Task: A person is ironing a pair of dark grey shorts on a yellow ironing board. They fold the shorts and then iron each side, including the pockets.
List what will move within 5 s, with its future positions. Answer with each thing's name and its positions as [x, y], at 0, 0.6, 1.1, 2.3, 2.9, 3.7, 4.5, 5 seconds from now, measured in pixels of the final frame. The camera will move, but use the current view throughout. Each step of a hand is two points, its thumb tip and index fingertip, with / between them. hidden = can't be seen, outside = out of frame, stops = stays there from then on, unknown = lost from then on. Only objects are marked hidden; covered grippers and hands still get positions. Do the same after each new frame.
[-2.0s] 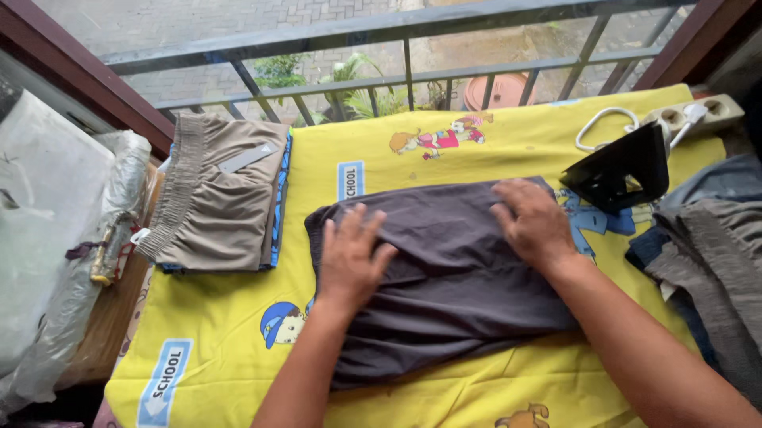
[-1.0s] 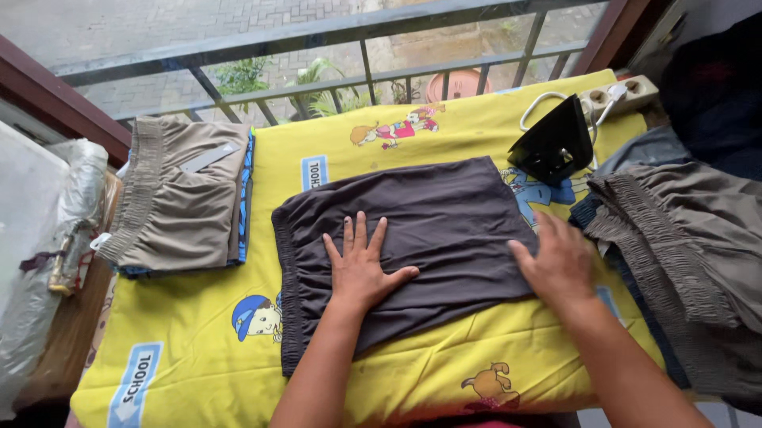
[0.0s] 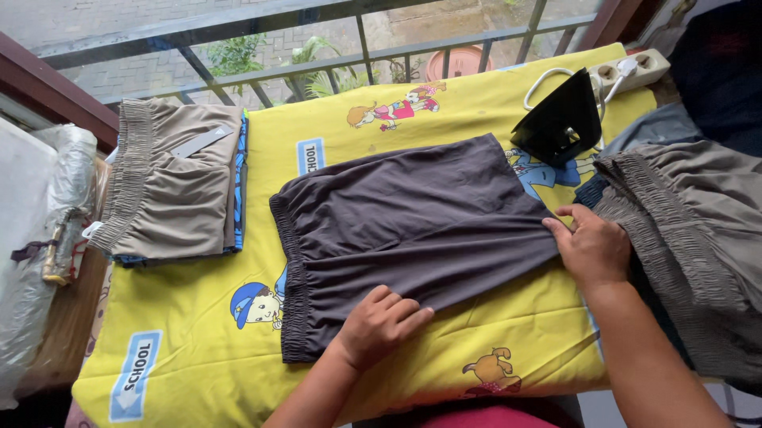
black clothes iron: [561, 120] [561, 120] [561, 120] [561, 120] [533, 134] [502, 180] [462, 157] [387, 183]
left hand: [421, 311]/[429, 314] [359, 201]/[352, 184] [387, 194]/[363, 167] [493, 228]/[481, 173] [474, 257]/[431, 200] [471, 264]/[420, 204] [455, 257]/[410, 201] [369, 233]/[323, 198]
right hand: [547, 222]/[560, 215] [445, 190]/[447, 168] [424, 189]/[435, 153] [491, 246]/[525, 205] [538, 120]/[561, 112] [488, 148]/[518, 143] [442, 135]/[467, 122] [376, 183]/[386, 158]

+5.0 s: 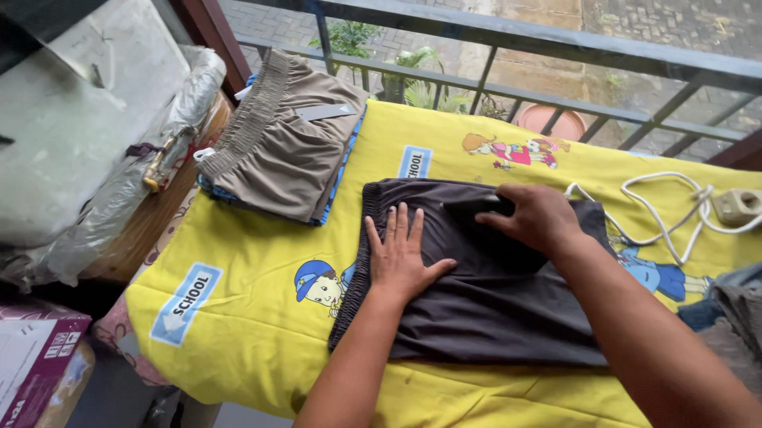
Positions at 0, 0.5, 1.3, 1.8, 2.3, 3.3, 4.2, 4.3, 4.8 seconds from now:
black clothes iron: [494, 226] [416, 213] [462, 224] [552, 245] [591, 282] [455, 323] [490, 336] [550, 341] [580, 278]
left hand: [456, 266]/[420, 212] [388, 226]/[357, 194] [418, 228]/[403, 197] [434, 238]/[415, 211] [435, 242]/[416, 211] [342, 338]/[338, 267] [455, 350]/[437, 294] [457, 359]/[442, 301] [483, 364]/[520, 336]
right hand: [481, 221]/[497, 200] [402, 215]/[414, 194] [433, 222]/[446, 206] [537, 223]/[558, 216] [579, 261]/[603, 255] [441, 331]/[456, 307] [473, 340]/[500, 329] [522, 330]/[555, 319] [560, 258]/[592, 258]

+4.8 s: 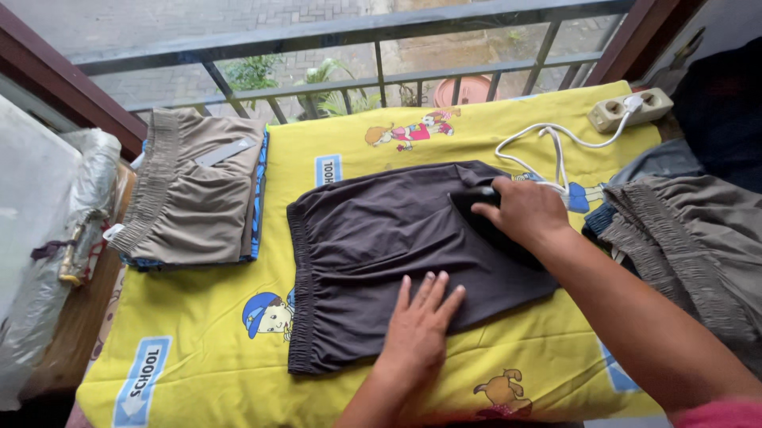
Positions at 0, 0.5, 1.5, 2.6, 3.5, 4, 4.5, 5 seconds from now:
dark grey shorts: [417, 262] [420, 260] [412, 256] [416, 254] [420, 247] stops
black clothes iron: [497, 220] [533, 189] [554, 174] [506, 238] [486, 260] [443, 291] [368, 324] [355, 330]
left hand: [439, 327]/[462, 290] [504, 320]/[506, 285] [514, 292]/[513, 281] [496, 326]/[485, 277] [323, 321]/[287, 312] [307, 330]/[282, 317] [297, 315]/[283, 306] [311, 285]/[299, 259]
right hand: [473, 208]/[501, 199] [515, 159]/[544, 157] [554, 147]/[575, 151] [487, 218]/[513, 210] [471, 269]/[476, 245] [434, 302]/[430, 278] [363, 337]/[362, 314] [347, 344]/[348, 321]

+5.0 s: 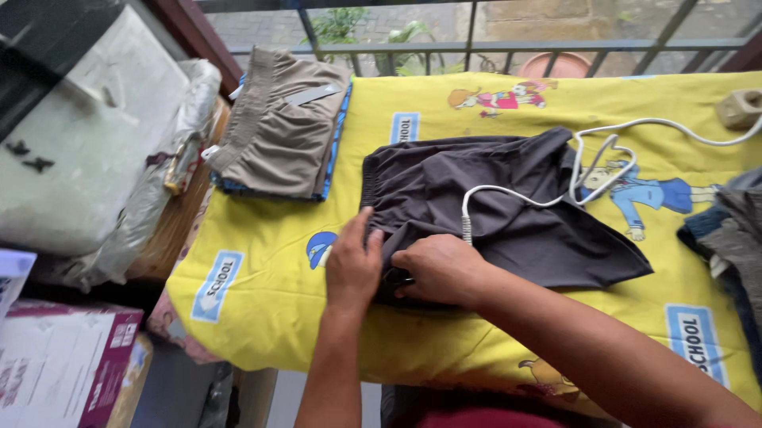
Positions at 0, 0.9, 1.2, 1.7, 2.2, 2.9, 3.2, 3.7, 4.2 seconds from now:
dark grey shorts: [494, 216] [484, 221] [496, 221] [489, 223] [488, 225] [488, 221] [475, 224] [480, 231] [488, 223]
black clothes iron: [411, 281] [600, 221] [604, 196] [589, 177] [572, 176] [535, 183] [494, 174] [479, 169] [425, 152]
left hand: [377, 229]/[369, 204] [461, 272]/[433, 223] [460, 212]/[430, 178] [477, 180]/[469, 174] [556, 211]/[525, 220] [509, 247]/[505, 247] [550, 283]/[542, 275] [386, 158]/[382, 154] [391, 146]/[392, 117]
right hand: [401, 292]/[405, 271] [586, 196]/[611, 188] [581, 185]/[602, 171] [569, 157]/[589, 147] [555, 156]/[587, 153] [520, 173]/[536, 158] [478, 168]/[496, 154] [465, 166]/[478, 153] [410, 147]/[420, 133]

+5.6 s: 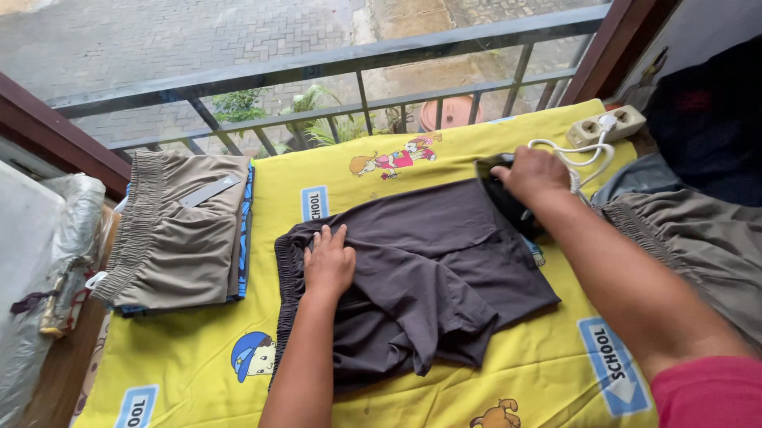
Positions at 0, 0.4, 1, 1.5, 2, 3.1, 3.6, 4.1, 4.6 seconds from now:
dark grey shorts: [411, 281] [422, 280] [414, 281] [416, 281] [407, 284] [410, 228] [411, 256] [429, 294] [419, 282]
black clothes iron: [510, 194] [536, 143] [544, 165] stops
left hand: [345, 252]/[343, 228] [317, 250]/[310, 220] [308, 245]/[281, 226] [300, 245]/[287, 234] [292, 243]/[287, 235] [293, 284]/[301, 274] [290, 338]/[296, 326] [310, 248]/[293, 273] [298, 252]/[264, 248]
right hand: [494, 169]/[520, 164] [550, 144]/[561, 146] [426, 330]/[412, 305] [432, 354]/[419, 318] [454, 189]/[451, 182] [503, 249]/[485, 240] [521, 292]/[510, 288] [489, 228]/[515, 229] [484, 217]/[517, 193]

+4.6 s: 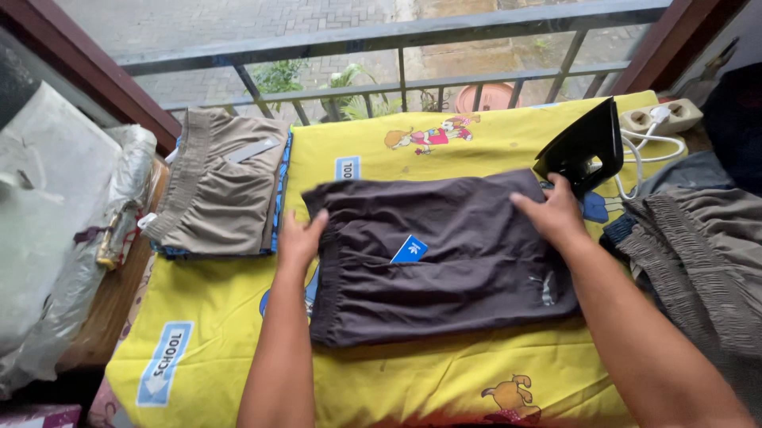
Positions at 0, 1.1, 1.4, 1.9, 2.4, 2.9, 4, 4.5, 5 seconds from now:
dark grey shorts: [441, 257] [434, 275] [439, 273] [427, 260] [428, 265] [434, 265] [425, 263] [432, 260] [441, 263]
left hand: [327, 215]/[294, 210] [323, 287]/[292, 277] [349, 221]/[334, 226] [318, 208]/[281, 194] [515, 330]/[516, 271] [536, 347]/[524, 274] [522, 186]/[515, 182] [517, 185]/[518, 154] [548, 304]/[529, 237]
right hand: [513, 198]/[550, 178] [535, 237]/[563, 226] [482, 216]/[497, 208] [505, 183]/[529, 162] [507, 217]/[532, 189] [518, 210]/[548, 183] [532, 294]/[536, 263] [560, 289]/[575, 288] [582, 166]/[616, 156]

